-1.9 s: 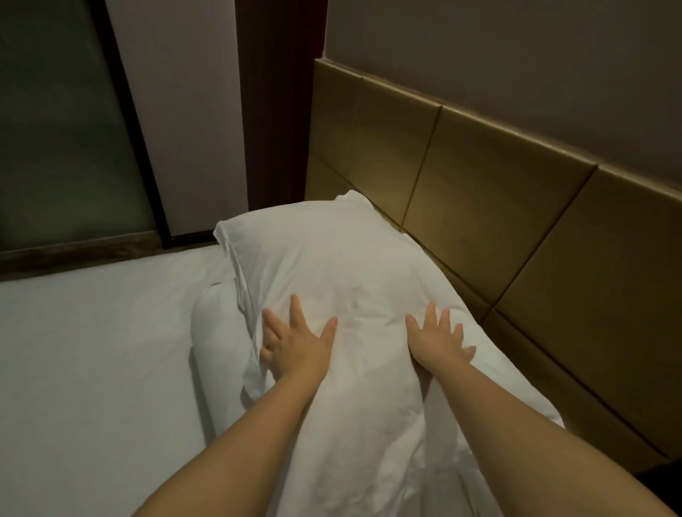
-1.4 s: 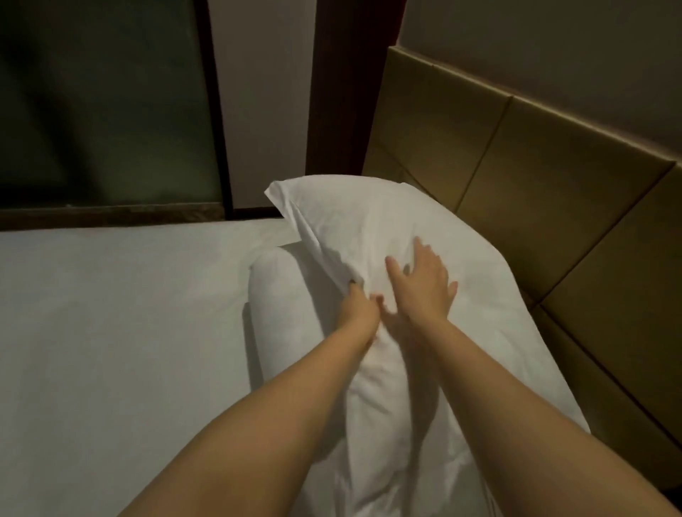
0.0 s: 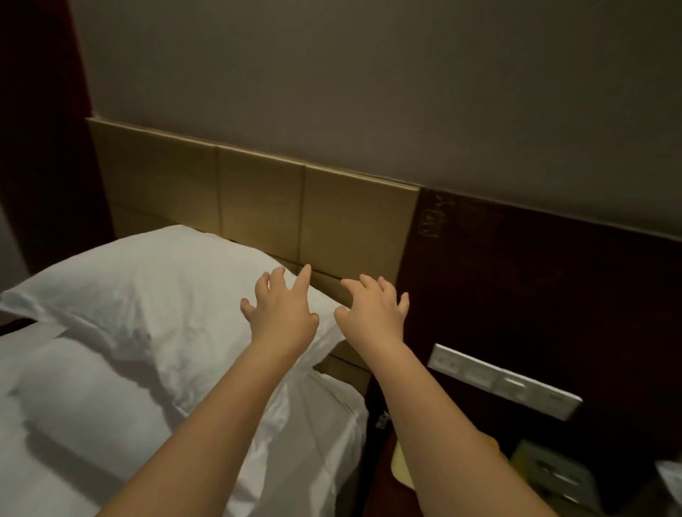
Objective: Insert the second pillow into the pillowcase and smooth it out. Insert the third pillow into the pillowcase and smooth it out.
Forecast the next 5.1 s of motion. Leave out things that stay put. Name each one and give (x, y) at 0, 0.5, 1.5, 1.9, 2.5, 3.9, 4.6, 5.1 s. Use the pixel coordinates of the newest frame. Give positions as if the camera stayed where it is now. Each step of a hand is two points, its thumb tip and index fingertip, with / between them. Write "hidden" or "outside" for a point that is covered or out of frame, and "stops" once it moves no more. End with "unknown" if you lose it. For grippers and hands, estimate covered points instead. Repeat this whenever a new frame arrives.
left hand: (318, 305)/(303, 258) (497, 423)/(504, 335) unknown
right hand: (343, 300)/(343, 272) (519, 426)/(522, 361) unknown

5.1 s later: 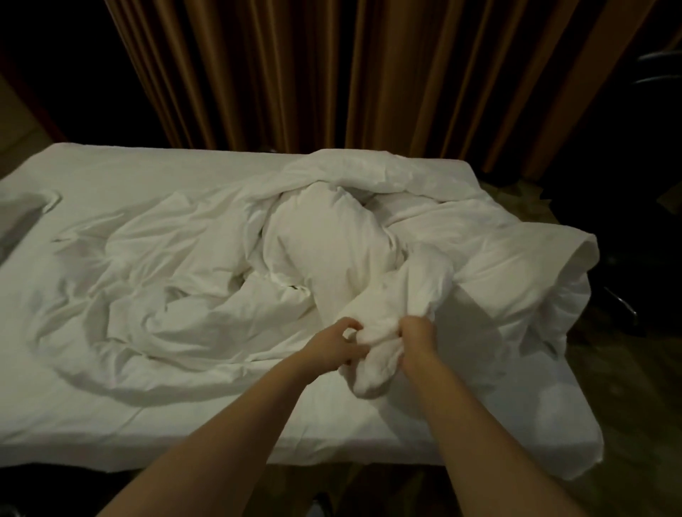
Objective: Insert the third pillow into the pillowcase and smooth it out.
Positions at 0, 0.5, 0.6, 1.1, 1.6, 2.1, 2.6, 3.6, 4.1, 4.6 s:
white duvet: (330, 272) (335, 264) (337, 265) (371, 261) (292, 238) (199, 229) (222, 233) (175, 191) (84, 182) (126, 175)
left hand: (370, 345)/(362, 328) (369, 249)/(361, 237) (359, 222)/(357, 216) (238, 219)/(241, 224) (167, 169)/(140, 186) (135, 241)/(139, 237) (134, 236)/(127, 231) outside outside (17, 117)/(8, 103)
right hand: (399, 327)/(392, 326) (532, 185)/(518, 181) (519, 196)/(493, 205) (387, 254)/(422, 211) (271, 199)/(277, 204) (95, 197)/(105, 190) (207, 244)/(211, 244) (162, 253)/(190, 207) (74, 229)/(138, 206) (74, 218)/(109, 189)

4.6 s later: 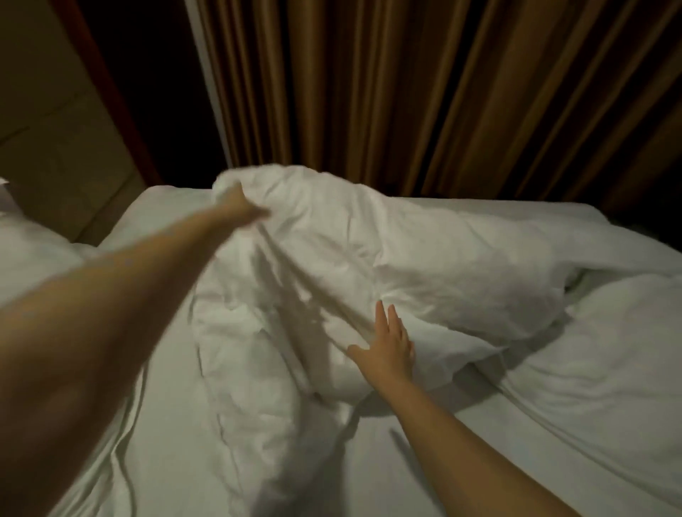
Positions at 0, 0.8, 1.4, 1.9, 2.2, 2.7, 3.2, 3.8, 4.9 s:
white duvet: (437, 293) (522, 322) (595, 315) (588, 326) (553, 311) (646, 323) (618, 336) (626, 333) (576, 356)
left hand: (275, 211)/(245, 188) (419, 313)/(389, 274) (553, 274)/(537, 241) (532, 294)/(511, 298) (519, 284)/(496, 269) (550, 228)/(549, 242) (517, 234)/(491, 219) (549, 164)/(547, 170) (550, 375)/(556, 348)
right hand: (349, 340)/(380, 298) (476, 337)/(508, 310) (544, 269)/(539, 271) (566, 282)/(561, 286) (552, 248)/(551, 247) (602, 224)/(607, 222) (641, 206)/(631, 209) outside (643, 430)/(627, 422)

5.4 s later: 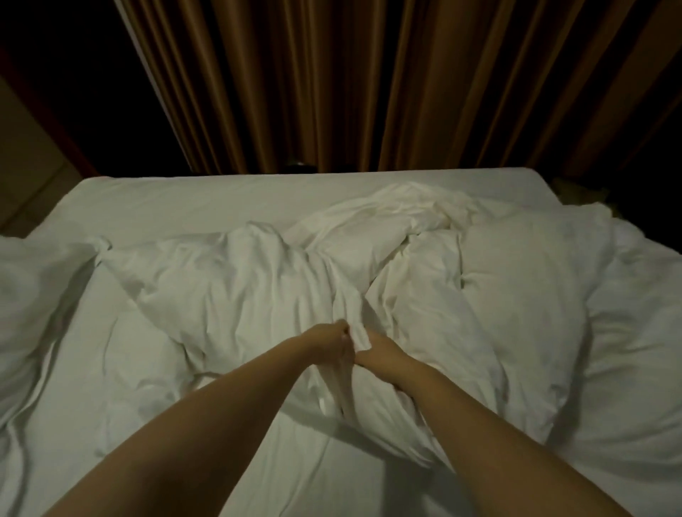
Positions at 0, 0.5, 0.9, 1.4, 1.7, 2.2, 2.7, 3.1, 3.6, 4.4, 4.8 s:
white duvet: (400, 314) (402, 313) (407, 287) (397, 310) (385, 308) (388, 306) (362, 294) (253, 197) (231, 203) (352, 253) (352, 253)
left hand: (346, 340)/(343, 331) (317, 294)/(321, 292) (300, 163)/(305, 157) (298, 346)/(295, 349) (262, 273)/(248, 277) (262, 268)/(269, 256) (177, 189)/(184, 157) (24, 46)/(9, 6) (50, 96)/(46, 102) (174, 382)/(147, 352) (160, 497)/(127, 444)
right hand: (346, 346)/(345, 333) (326, 354)/(322, 333) (329, 259)/(342, 230) (295, 298)/(307, 300) (268, 301)/(262, 263) (254, 307)/(238, 281) (278, 296)/(317, 244) (246, 14)/(244, 31) (191, 95)/(190, 52) (271, 366)/(274, 313) (300, 441)/(298, 371)

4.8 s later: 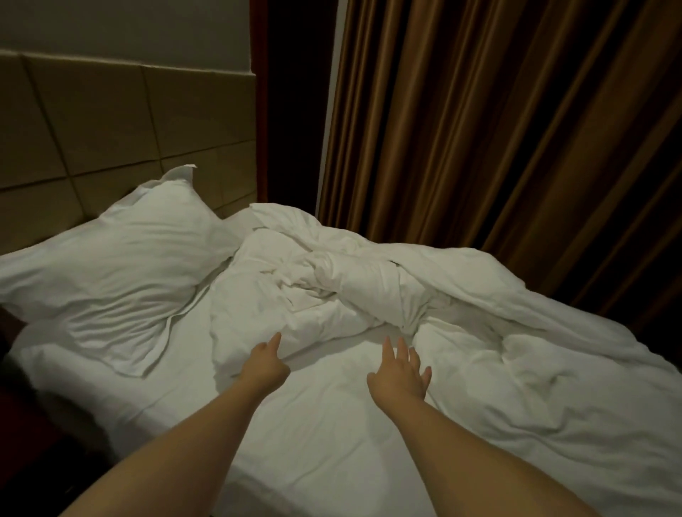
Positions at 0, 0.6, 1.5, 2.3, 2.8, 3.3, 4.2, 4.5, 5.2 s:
white duvet: (432, 314) (432, 314) (368, 285) (384, 283) (388, 274) (401, 290) (371, 282) (374, 309) (387, 301)
left hand: (283, 364)/(274, 330) (192, 399)/(181, 368) (242, 235)/(249, 238) (283, 197)/(289, 199) (284, 161)/(282, 167) (264, 205)/(267, 210) (175, 158)/(196, 174) (212, 270)/(216, 270) (240, 202)/(233, 204)
right hand: (376, 371)/(388, 331) (273, 366)/(283, 332) (236, 261)/(263, 244) (315, 195)/(323, 192) (308, 257)/(288, 265) (297, 203)/(304, 205) (247, 205)/(270, 220) (219, 271)/(241, 279) (328, 219)/(334, 202)

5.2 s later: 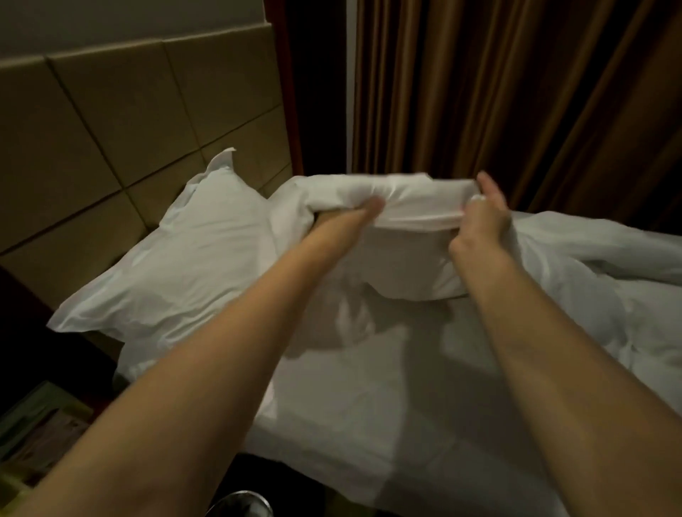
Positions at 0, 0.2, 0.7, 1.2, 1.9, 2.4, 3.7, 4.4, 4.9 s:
white duvet: (490, 267) (522, 267) (413, 283) (374, 260) (465, 298) (465, 298) outside outside outside
left hand: (380, 197)/(354, 197) (337, 233)/(320, 245) (317, 336)/(321, 340) (273, 305)/(272, 296) (249, 376)/(219, 349) (449, 386)/(440, 328) outside outside outside
right hand: (469, 196)/(472, 172) (422, 256)/(425, 234) (304, 315)/(299, 337) (318, 311)/(323, 298) (303, 376)/(320, 353) (486, 394)/(501, 352) outside outside outside

